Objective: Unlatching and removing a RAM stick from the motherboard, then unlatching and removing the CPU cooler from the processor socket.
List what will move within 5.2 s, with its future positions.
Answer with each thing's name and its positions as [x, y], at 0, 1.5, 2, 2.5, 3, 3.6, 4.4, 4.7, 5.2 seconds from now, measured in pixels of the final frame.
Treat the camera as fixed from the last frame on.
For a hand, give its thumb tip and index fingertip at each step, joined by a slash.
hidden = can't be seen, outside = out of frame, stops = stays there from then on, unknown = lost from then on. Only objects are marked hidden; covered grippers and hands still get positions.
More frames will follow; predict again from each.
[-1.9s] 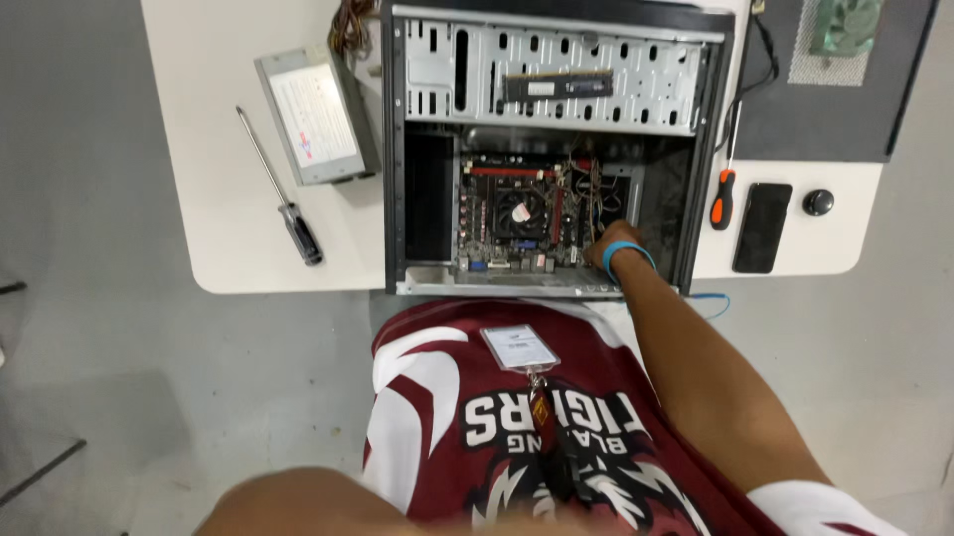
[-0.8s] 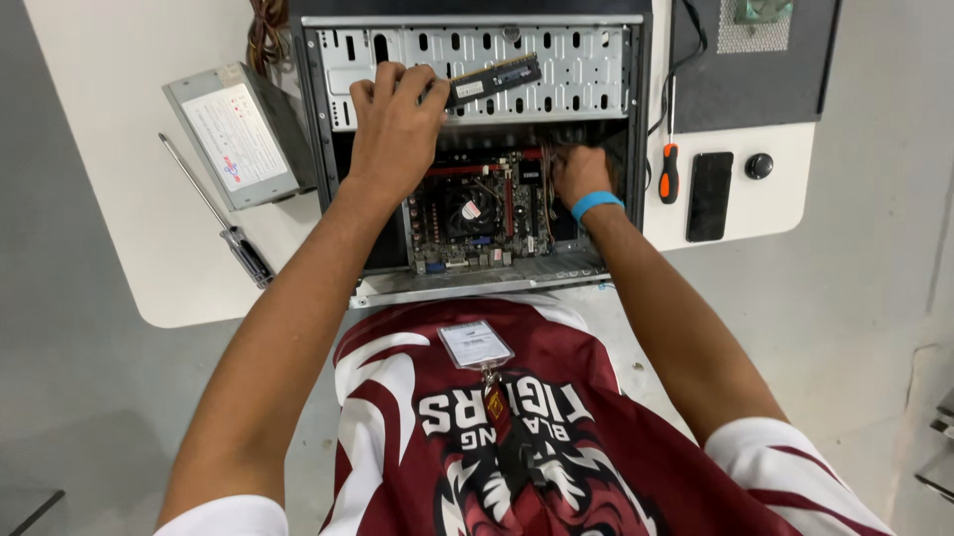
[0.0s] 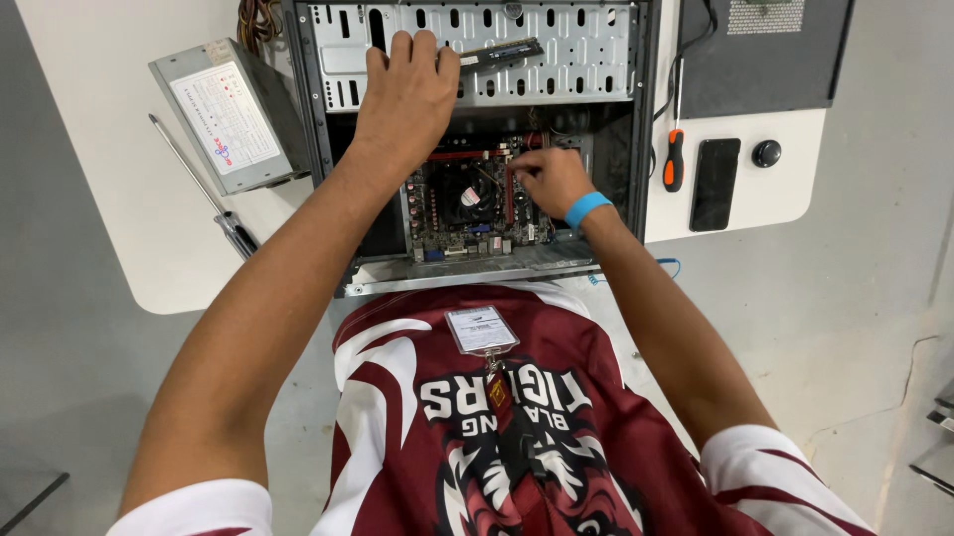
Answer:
black RAM stick: [486, 58] [465, 155] [461, 146] stops
left hand: [425, 92]/[440, 65] [414, 170]/[420, 175] [420, 151]/[426, 150] [418, 157]/[427, 148] [416, 159]/[424, 150] [406, 165]/[426, 163] [424, 162]/[431, 159] [417, 166]/[427, 164] [415, 168]/[426, 160]
right hand: [523, 180]/[512, 175] [525, 176]/[527, 155] [504, 145]/[495, 137] [501, 148]/[492, 143] [501, 150]/[494, 145] [502, 154]/[495, 155] stops

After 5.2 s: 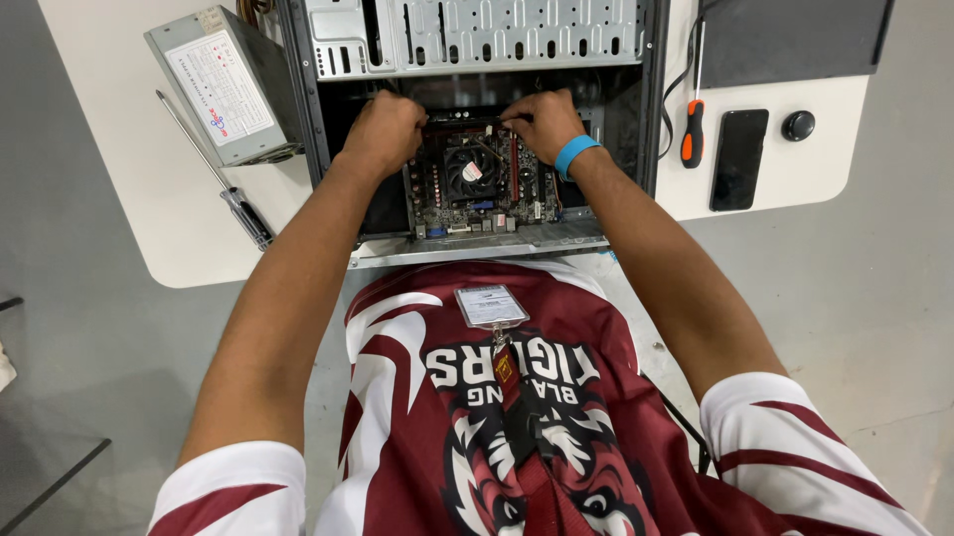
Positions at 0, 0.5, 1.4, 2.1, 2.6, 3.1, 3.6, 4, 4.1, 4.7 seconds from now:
black RAM stick: [464, 115] [464, 116] [461, 167] [473, 113] [467, 119] stops
left hand: [415, 137]/[427, 130] [420, 135]/[434, 132] [447, 190]/[442, 189] [416, 121]/[420, 136] [425, 120]/[417, 138] [419, 130]/[420, 145] [418, 131]/[424, 134] [423, 135]/[424, 138] [427, 134]/[423, 139] [433, 139]/[430, 147]
right hand: [500, 124]/[497, 125] [503, 125]/[498, 124] [465, 145]/[487, 131] [504, 122]/[506, 93] [513, 126]/[500, 117] [511, 127]/[497, 121] [512, 123]/[496, 117] [510, 124]/[496, 117] [510, 124]/[494, 118] [492, 133]/[489, 125]

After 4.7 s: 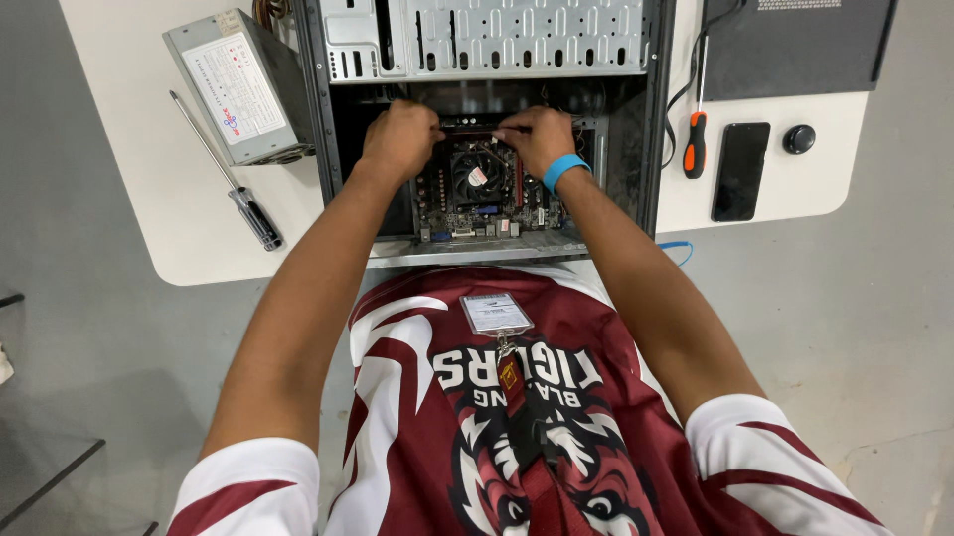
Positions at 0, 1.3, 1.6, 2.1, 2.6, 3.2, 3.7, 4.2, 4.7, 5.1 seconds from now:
left hand: [439, 140]/[435, 148] [416, 112]/[393, 124] [443, 142]/[416, 153] [439, 142]/[404, 140] [439, 146]/[408, 142] [440, 148]/[408, 151] [435, 148]/[408, 142] [436, 140]/[423, 140] [612, 455]/[559, 442] unknown
right hand: [497, 136]/[494, 129] [508, 111]/[534, 108] [495, 143]/[529, 152] [493, 140]/[521, 145] [498, 141]/[512, 141] [498, 145]/[515, 145] [495, 138]/[519, 142] [507, 137]/[515, 129] [523, 229]/[525, 200] [520, 264]/[516, 243]

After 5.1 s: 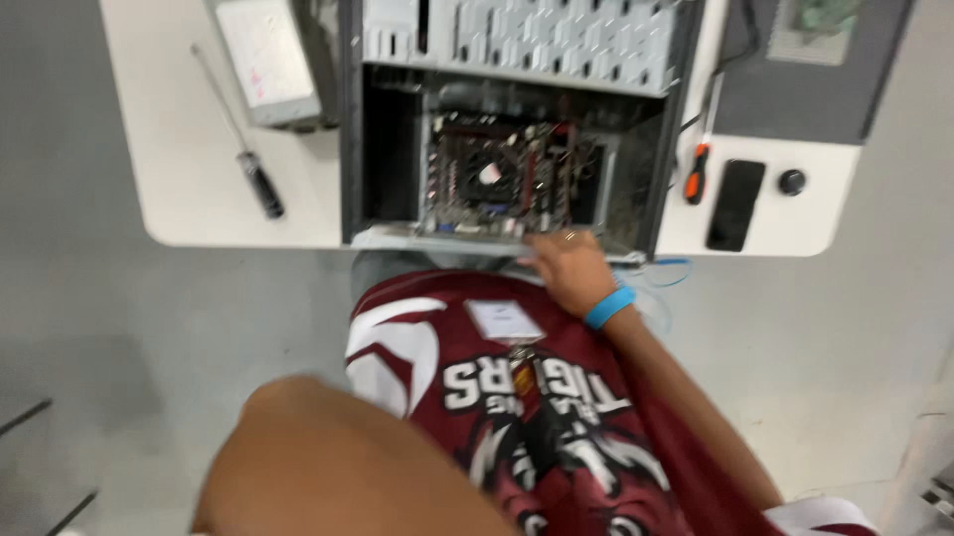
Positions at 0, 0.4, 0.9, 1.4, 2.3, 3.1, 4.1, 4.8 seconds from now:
grey power supply with cables: [271, 57] [271, 57] [271, 57] [271, 57] [271, 60] [387, 185] [420, 157] [421, 163]
right hand: [530, 270]/[528, 249] [534, 258]/[531, 244] [542, 233]/[541, 233] [534, 233]/[537, 240] [544, 230]/[542, 228] [501, 246]/[502, 209] [488, 104]/[496, 113] [446, 108]/[454, 127]

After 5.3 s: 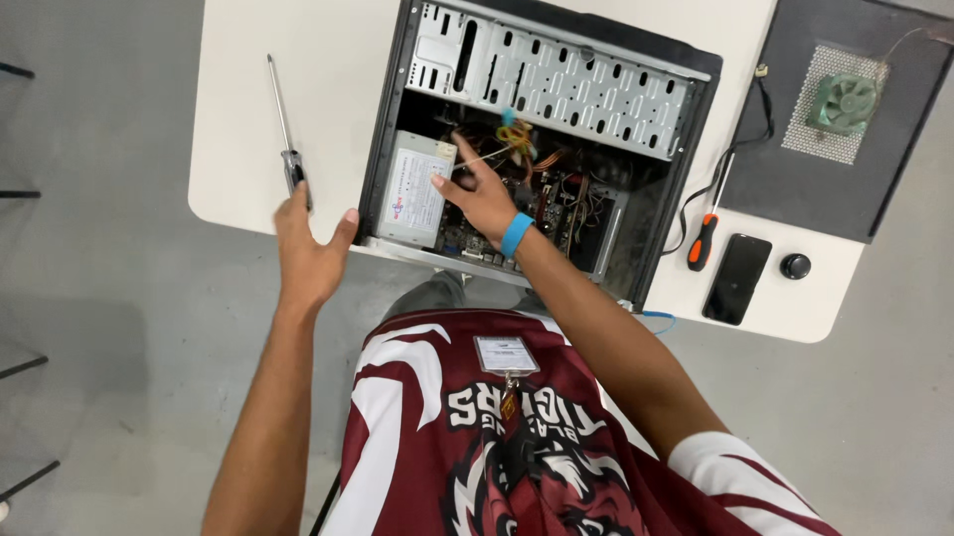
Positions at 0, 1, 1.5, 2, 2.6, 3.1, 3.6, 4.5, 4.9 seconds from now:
grey power supply with cables: [416, 191] [398, 195] [392, 201] [391, 199] [394, 200] [400, 166] [405, 157] [408, 181] [406, 180]
open black computer case: [537, 155] [532, 155] [518, 163] [522, 161] [520, 168] [517, 144] [519, 137] [530, 157] [526, 158]
left hand: [364, 228]/[311, 193] [366, 194]/[375, 180] [341, 203]/[359, 184] [376, 257]/[372, 218] [371, 233]/[364, 205] [356, 210]/[372, 197] [357, 204]/[371, 210] [370, 215]/[401, 207] [384, 218]/[402, 231]
right hand: [434, 183]/[455, 148] [398, 275]/[417, 139] [414, 273]/[394, 148] [402, 268]/[393, 142] [417, 262]/[403, 155] [422, 228]/[404, 126] [431, 223]/[409, 120] [413, 154]/[421, 142] [413, 148]/[411, 132]

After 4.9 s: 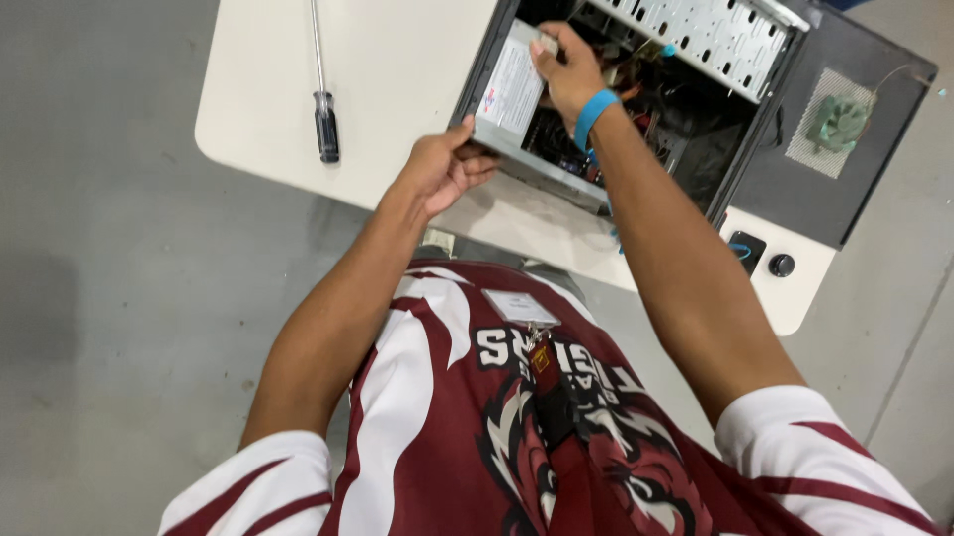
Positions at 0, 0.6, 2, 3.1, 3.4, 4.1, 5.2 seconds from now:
grey power supply with cables: [516, 83] [511, 88] [503, 106] [500, 100] [500, 104] [499, 117] [500, 112]
open black computer case: [632, 83] [621, 89] [614, 102] [621, 92] [620, 101] [632, 97] [626, 93]
left hand: [474, 128]/[485, 148] [480, 145]/[483, 158] [484, 148]/[480, 162] [479, 146]/[479, 158] [479, 147]/[475, 155] [465, 148]/[438, 136] [458, 166]/[441, 147]
right hand: [527, 51]/[522, 38] [527, 51]/[522, 50] [499, 184]/[517, 47] [500, 186]/[514, 54] [506, 192]/[501, 71] [505, 201]/[498, 84] [504, 171]/[517, 64]

